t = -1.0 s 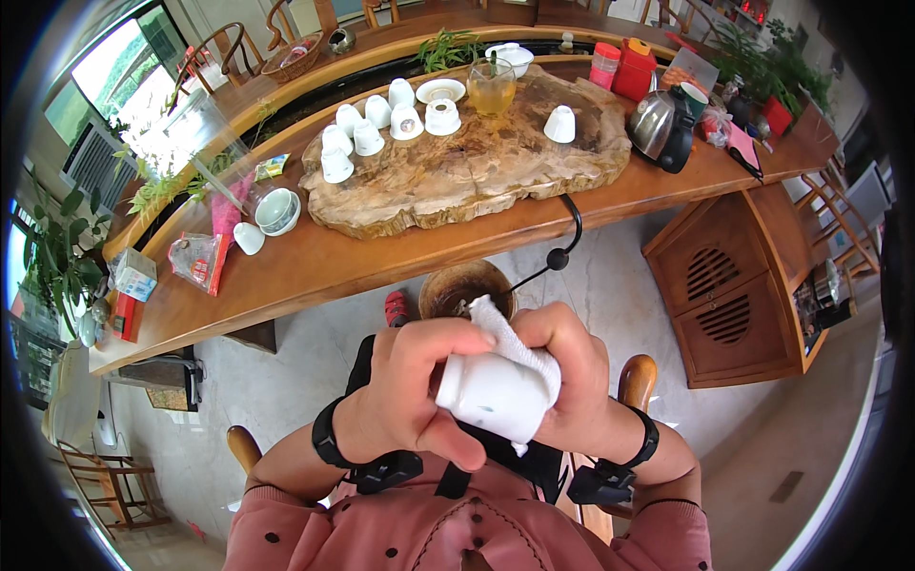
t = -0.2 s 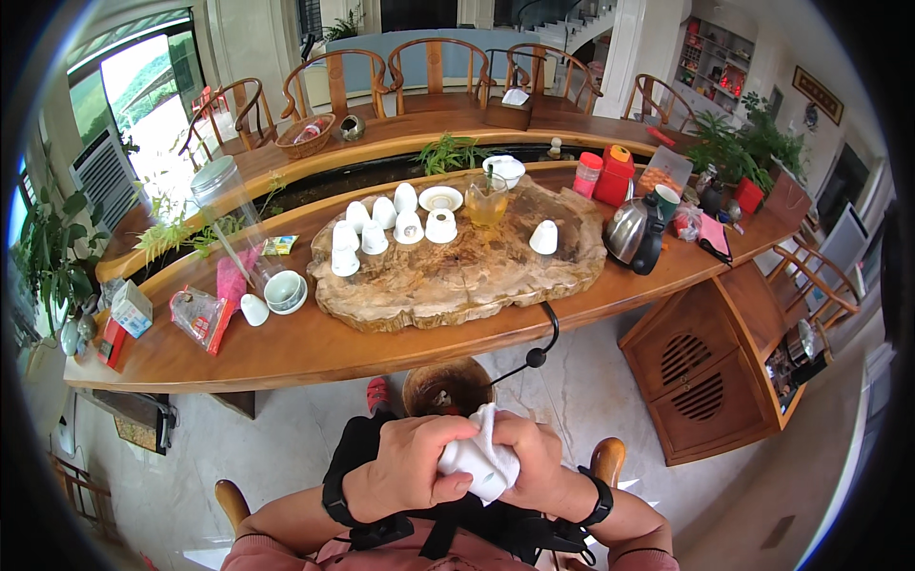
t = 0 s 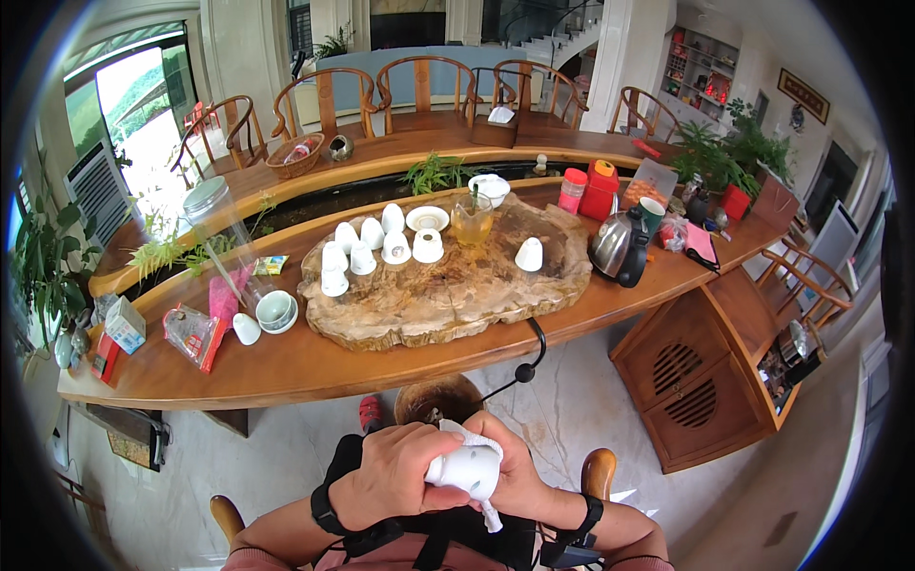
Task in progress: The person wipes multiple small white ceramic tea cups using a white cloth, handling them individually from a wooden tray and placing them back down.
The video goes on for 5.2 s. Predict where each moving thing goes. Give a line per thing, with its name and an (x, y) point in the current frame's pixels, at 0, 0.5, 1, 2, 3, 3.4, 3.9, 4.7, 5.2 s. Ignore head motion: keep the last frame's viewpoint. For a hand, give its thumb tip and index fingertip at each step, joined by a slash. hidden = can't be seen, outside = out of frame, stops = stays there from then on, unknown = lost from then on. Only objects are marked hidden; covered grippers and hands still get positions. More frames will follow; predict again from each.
small white ceramic tea cup: (465, 470) (458, 470) (463, 474) (470, 461) (421, 437) (426, 450) (427, 439) (421, 423) (421, 428)
white cloth: (482, 464) (472, 447) (469, 436) (472, 426) (439, 456) (444, 470) (454, 458) (443, 455) (439, 462)
left hand: (469, 501)/(452, 436) (446, 450)/(449, 439) (458, 473)/(445, 436) (468, 465)/(453, 424) (426, 425)/(435, 414) (425, 442)/(437, 417) (422, 419)/(433, 414) (416, 421)/(423, 416) (415, 413)/(432, 414)
right hand: (447, 475)/(457, 449) (462, 465)/(468, 448) (448, 462)/(452, 431) (445, 445)/(437, 423) (443, 476)/(432, 431) (444, 477)/(433, 447) (446, 463)/(437, 433) (433, 465)/(433, 410) (432, 472)/(430, 411)

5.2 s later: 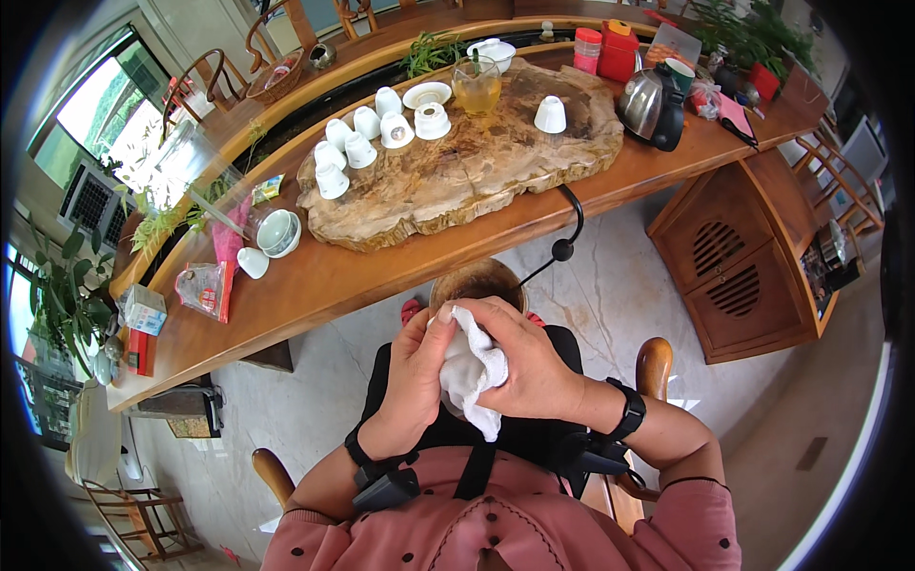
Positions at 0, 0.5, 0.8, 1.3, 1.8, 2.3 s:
small white ceramic tea cup: (446, 331) (451, 315) (464, 202) (521, 128) (537, 107) (541, 97)
white cloth: (473, 371) (492, 331) (489, 316) (463, 387) (496, 337) (520, 300)
left hand: (439, 313)/(460, 311) (460, 308)/(442, 287) (470, 205)/(459, 164) (521, 148)/(513, 115) (528, 126)/(530, 93) (477, 130)/(478, 118)
right hand: (467, 383)/(455, 309) (479, 324)/(473, 291) (489, 313)/(484, 285) (474, 381)/(472, 372) (509, 330)/(506, 317) (528, 305)/(524, 278)

